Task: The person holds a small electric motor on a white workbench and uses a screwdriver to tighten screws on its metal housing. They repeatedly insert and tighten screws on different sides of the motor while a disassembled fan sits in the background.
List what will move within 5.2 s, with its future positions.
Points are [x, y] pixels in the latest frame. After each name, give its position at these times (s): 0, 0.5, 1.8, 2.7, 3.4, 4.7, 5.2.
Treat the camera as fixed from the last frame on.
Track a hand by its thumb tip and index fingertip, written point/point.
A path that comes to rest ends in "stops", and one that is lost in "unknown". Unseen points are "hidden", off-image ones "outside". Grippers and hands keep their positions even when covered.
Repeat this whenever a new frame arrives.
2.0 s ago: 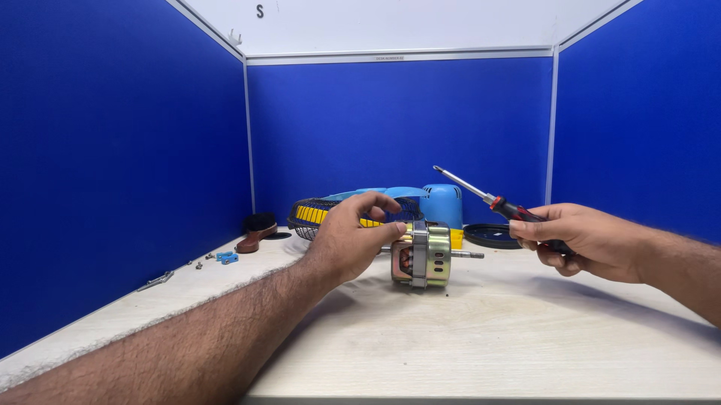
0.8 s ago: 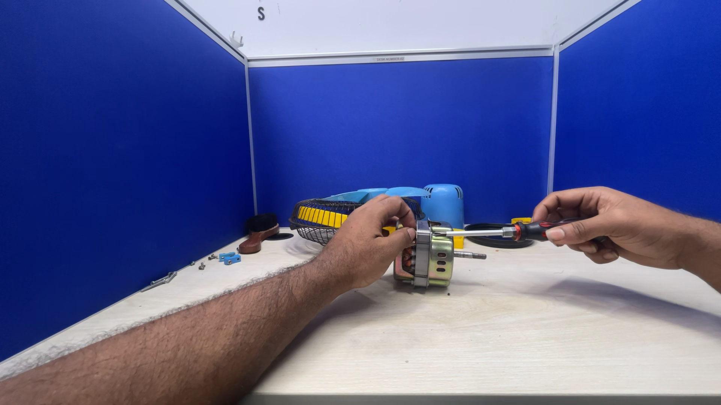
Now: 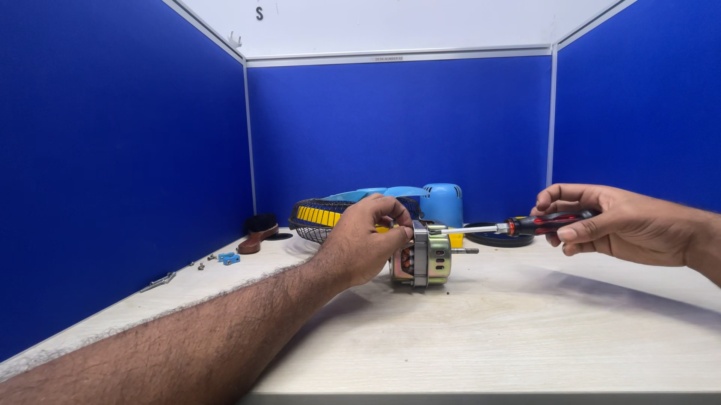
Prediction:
screwdriver with red and black handle: [515, 227] [519, 232] [467, 192] [499, 255] [491, 259] [505, 257] [505, 257]
long silver screw: hidden hidden hidden hidden hidden [399, 205] [435, 195]
left hand: [409, 233]/[406, 236] [408, 231]/[406, 235] [410, 285]/[406, 206] [202, 248]/[176, 257] [188, 270]/[168, 271] [390, 195]/[386, 191] [280, 252]/[268, 249]
right hand: [556, 219]/[548, 214] [551, 198]/[541, 226] [453, 247]/[455, 234] [505, 263]/[525, 264] [505, 260]/[516, 260] [405, 206]/[404, 201] [446, 195]/[444, 194]

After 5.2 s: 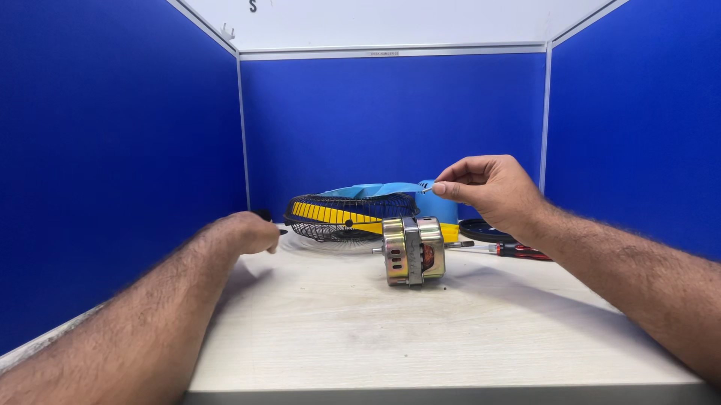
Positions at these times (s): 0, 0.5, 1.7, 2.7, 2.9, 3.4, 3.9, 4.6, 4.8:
long silver screw: [427, 189] [443, 181] [445, 180] [448, 192] [441, 202] [434, 223] [429, 221] [426, 233] [435, 242]
left hand: [273, 247]/[260, 243] [246, 256]/[235, 256] [244, 244]/[232, 250] [262, 277]/[259, 257] [271, 265]/[258, 257] [337, 241]/[351, 246] [355, 248]/[374, 254] [358, 231]/[370, 219] [370, 222]/[375, 216]
right hand: [438, 189]/[437, 188] [454, 180]/[452, 179] [456, 178]/[455, 181] [459, 189]/[457, 194] [450, 198]/[448, 203] [442, 211]/[439, 213] [440, 209]/[431, 229] [432, 217]/[433, 232] [435, 225]/[438, 235]

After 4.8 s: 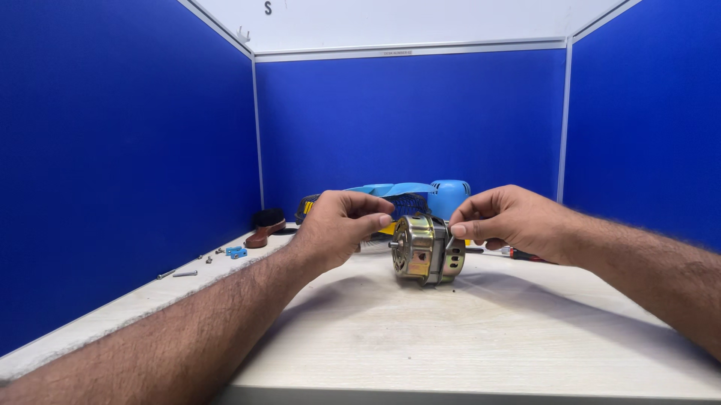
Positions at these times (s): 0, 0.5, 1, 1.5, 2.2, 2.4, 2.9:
long silver screw: [451, 241] [451, 226] [452, 228] [448, 230] [443, 230] [441, 229] [434, 232]
left hand: [385, 220]/[390, 215] [410, 217]/[408, 220] [416, 226]/[413, 229] [415, 226]/[413, 230] [419, 233]/[416, 231] [420, 235]/[412, 233] [426, 234]/[416, 233]
right hand: [451, 224]/[454, 234] [458, 218]/[463, 228] [458, 230]/[463, 234] [453, 231]/[457, 231] [449, 235]/[453, 233] [444, 233]/[447, 228] [435, 239]/[438, 234]

